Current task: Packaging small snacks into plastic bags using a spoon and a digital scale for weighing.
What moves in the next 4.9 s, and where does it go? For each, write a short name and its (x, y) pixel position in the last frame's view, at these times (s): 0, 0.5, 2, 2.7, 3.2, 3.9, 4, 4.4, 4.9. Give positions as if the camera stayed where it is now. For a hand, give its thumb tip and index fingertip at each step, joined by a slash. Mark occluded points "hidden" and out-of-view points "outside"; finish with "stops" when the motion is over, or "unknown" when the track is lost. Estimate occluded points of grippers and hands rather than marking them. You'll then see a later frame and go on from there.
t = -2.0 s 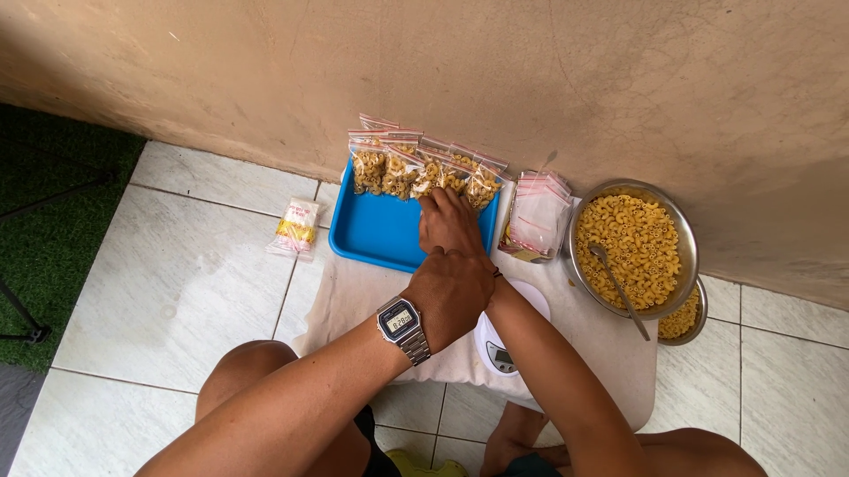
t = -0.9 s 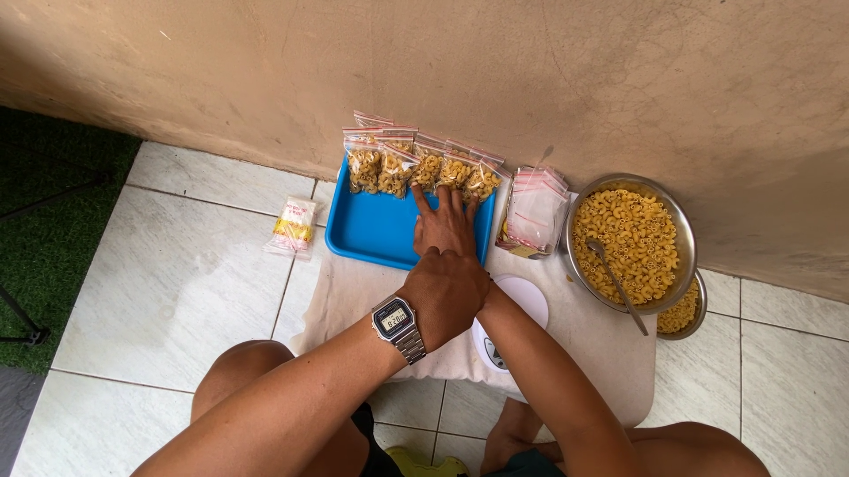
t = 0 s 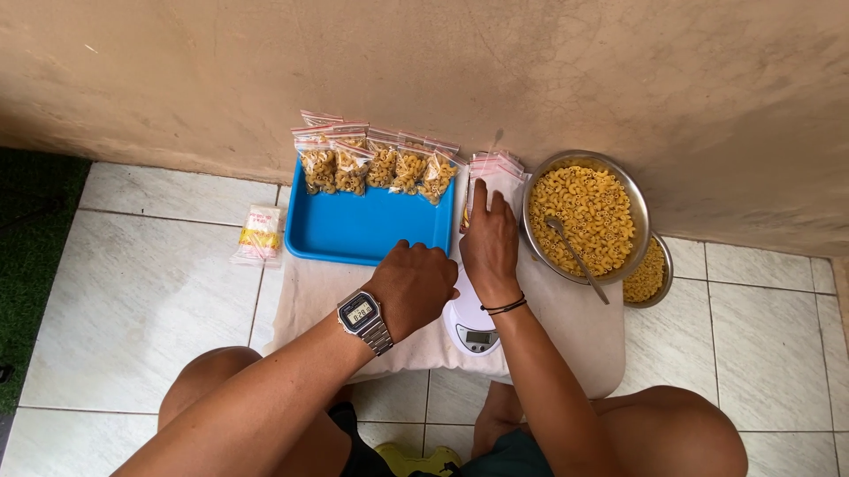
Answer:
small clear zip bag with red seal: (494, 189) (486, 215) (519, 282) (511, 291) (504, 292) (503, 294) (503, 293) (494, 291) (494, 289)
left hand: (442, 290)/(428, 289) (457, 287)/(449, 268) (497, 284)/(497, 293) (495, 293)/(495, 305) (490, 299)/(488, 312) (495, 318)/(505, 273) (496, 318)/(503, 275) (500, 312)/(498, 276) (500, 309)/(496, 275)
right hand: (476, 226)/(480, 184) (495, 216)/(488, 208) (562, 255)/(553, 230) (517, 297)/(514, 296) (506, 303)/(497, 298) (507, 309)/(504, 292) (506, 308)/(504, 292) (548, 284)/(536, 274) (573, 281)/(568, 282)

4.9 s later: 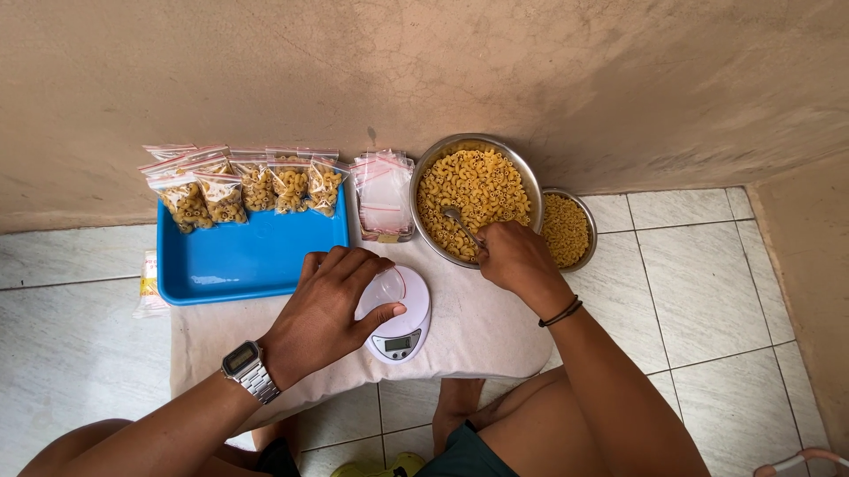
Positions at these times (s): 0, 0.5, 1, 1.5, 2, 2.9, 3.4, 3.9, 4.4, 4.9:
metal spoon: (472, 236) (524, 186) (463, 223) (468, 237) (467, 241) (474, 236) (423, 275) (480, 247) (474, 245) (475, 240)
left hand: (396, 305)/(391, 270) (391, 302)/(388, 268) (392, 304)/(388, 270) (392, 302)/(389, 267) (395, 303)/(391, 269) (386, 295)/(378, 261) (388, 283)/(377, 256) (386, 292)/(378, 256) (386, 295)/(382, 260) (387, 296)/(382, 262)
right hand: (487, 255)/(484, 257) (531, 232)/(531, 200) (491, 249)/(474, 226) (496, 259)/(479, 245) (491, 261)/(473, 249) (501, 252)/(480, 240) (461, 288)/(432, 276) (510, 269)/(487, 261) (503, 263)/(480, 248) (502, 256)/(484, 250)

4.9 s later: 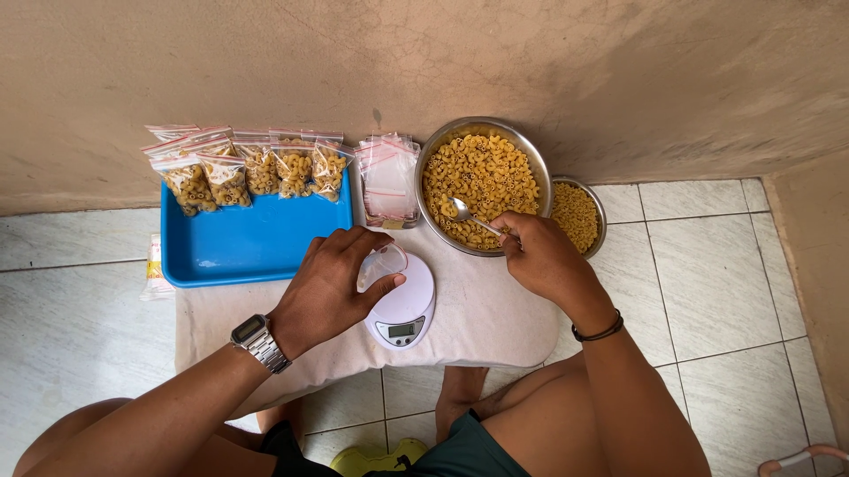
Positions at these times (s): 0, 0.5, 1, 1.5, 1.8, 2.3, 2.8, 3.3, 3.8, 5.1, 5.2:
metal spoon: (483, 223) (438, 258) (481, 223) (477, 226) (486, 224) (450, 247) (483, 221) (480, 229) stops
right hand: (510, 239)/(491, 234) (465, 270)/(442, 260) (513, 241)/(489, 225) (504, 242)/(482, 232) (505, 240)/(490, 234) (478, 264)/(453, 250) (519, 250)/(492, 225) (507, 249)/(484, 230) (504, 247)/(479, 229) stops

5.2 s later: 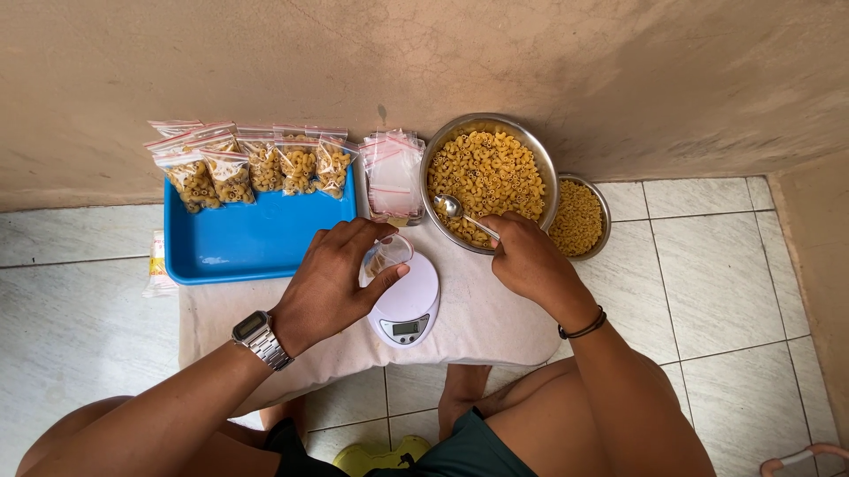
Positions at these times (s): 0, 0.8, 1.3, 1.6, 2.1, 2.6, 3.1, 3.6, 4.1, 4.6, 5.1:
metal spoon: (476, 223) (476, 223) (478, 217) (457, 229) (488, 220) (478, 224) (476, 222) (441, 244) (486, 217) (479, 227) (476, 221)
right hand: (503, 245)/(478, 224) (504, 243)/(477, 224) (502, 237)/(479, 219) (493, 253)/(460, 231) (524, 252)/(497, 226) (504, 246)/(480, 227) (505, 244)/(475, 225) (490, 270)/(450, 247) (524, 249)/(493, 220) (508, 246)/(483, 226) (510, 241)/(474, 221)

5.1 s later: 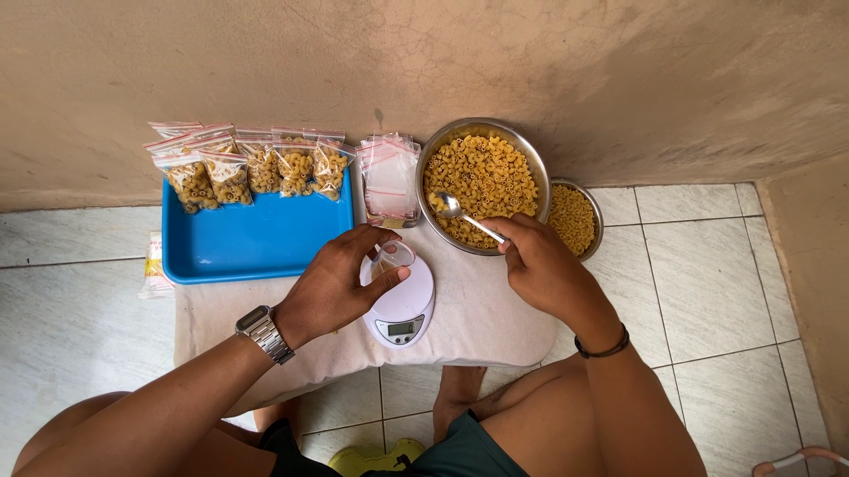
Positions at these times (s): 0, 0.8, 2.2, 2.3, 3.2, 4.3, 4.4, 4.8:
metal spoon: (476, 224) (484, 233) (466, 222) (480, 215) (478, 232) (466, 229) (454, 235) (441, 241)
right hand: (510, 244)/(474, 224) (524, 258)/(493, 233) (512, 258)/(471, 224) (521, 252)/(486, 218) (508, 250)/(480, 232) (502, 249)/(469, 232) (497, 255)/(460, 237) (489, 263)/(451, 246)

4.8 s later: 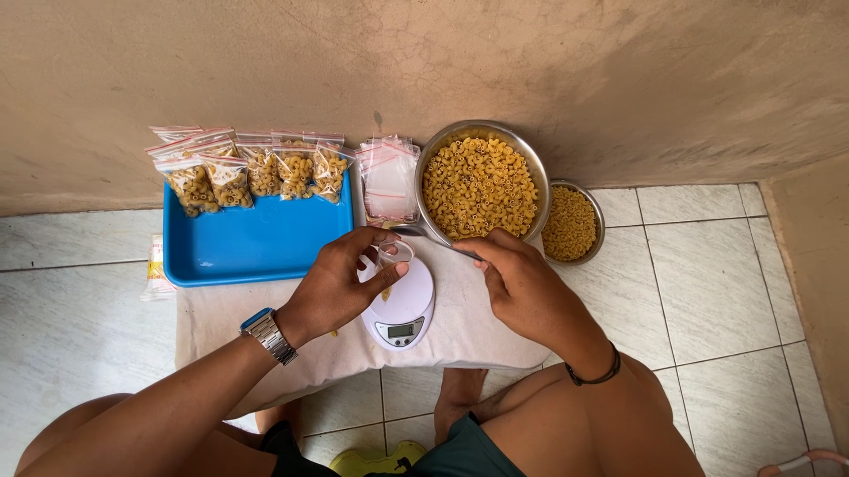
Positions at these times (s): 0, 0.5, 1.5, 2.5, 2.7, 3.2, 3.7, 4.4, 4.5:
metal spoon: (442, 244) (479, 217) (469, 225) (468, 226) (468, 226) (469, 226) (462, 233) (481, 210) (482, 205)
right hand: (490, 266)/(452, 249) (524, 255)/(489, 221) (501, 252)/(475, 229) (499, 252)/(477, 234) (498, 251)/(478, 233) (502, 249)/(480, 233) (501, 258)/(465, 238) (519, 253)/(489, 217) (518, 249)/(488, 213)

